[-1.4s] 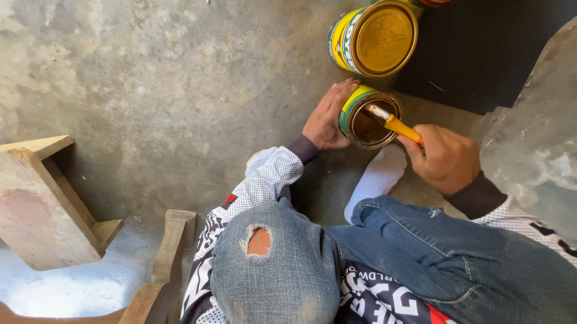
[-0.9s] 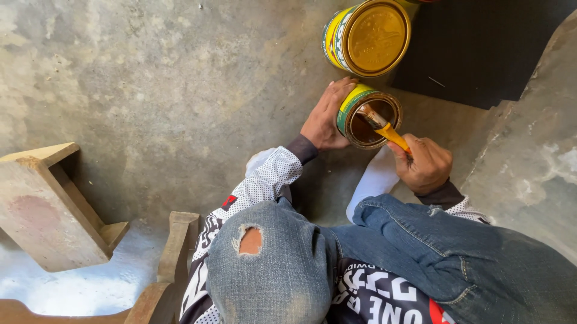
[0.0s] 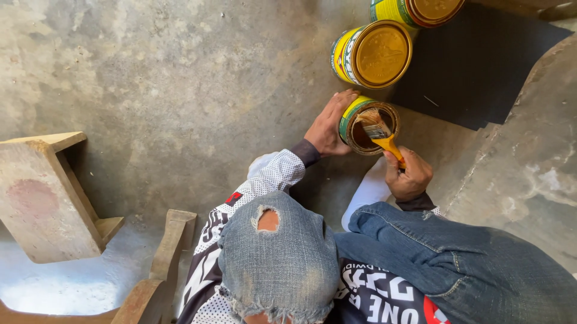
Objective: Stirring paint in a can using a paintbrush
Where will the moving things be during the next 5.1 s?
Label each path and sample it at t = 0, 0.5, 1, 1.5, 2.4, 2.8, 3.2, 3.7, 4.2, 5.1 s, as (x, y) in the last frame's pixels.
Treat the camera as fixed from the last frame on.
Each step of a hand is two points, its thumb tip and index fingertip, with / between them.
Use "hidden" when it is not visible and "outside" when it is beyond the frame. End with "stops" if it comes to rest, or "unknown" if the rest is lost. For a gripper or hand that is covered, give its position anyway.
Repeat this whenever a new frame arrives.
yellow-handled paintbrush: (384, 140) (386, 139) (410, 144) (390, 136) (409, 149) (415, 151) (398, 135) (410, 133) (398, 140) (381, 124)
right hand: (385, 152)/(396, 150) (389, 151)/(393, 152) (427, 165)/(429, 149) (397, 146)/(412, 146) (409, 158)/(421, 162) (427, 152)/(420, 166) (417, 149)/(424, 130) (425, 153)/(438, 138) (403, 165)/(398, 162) (377, 126)/(380, 120)

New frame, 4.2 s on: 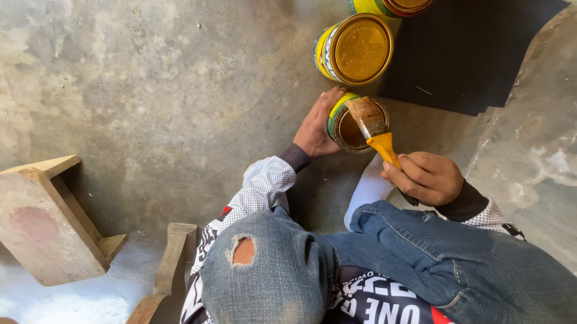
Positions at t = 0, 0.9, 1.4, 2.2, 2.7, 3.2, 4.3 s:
yellow-handled paintbrush: (381, 142) (366, 125) (371, 131) (358, 147) (364, 148) (367, 153) (367, 139)
right hand: (389, 168)/(383, 165) (362, 127)/(364, 120) (370, 138)/(371, 130) (342, 157)/(353, 125) (358, 148)/(356, 128) (351, 156)/(354, 131) (368, 149)/(365, 136)

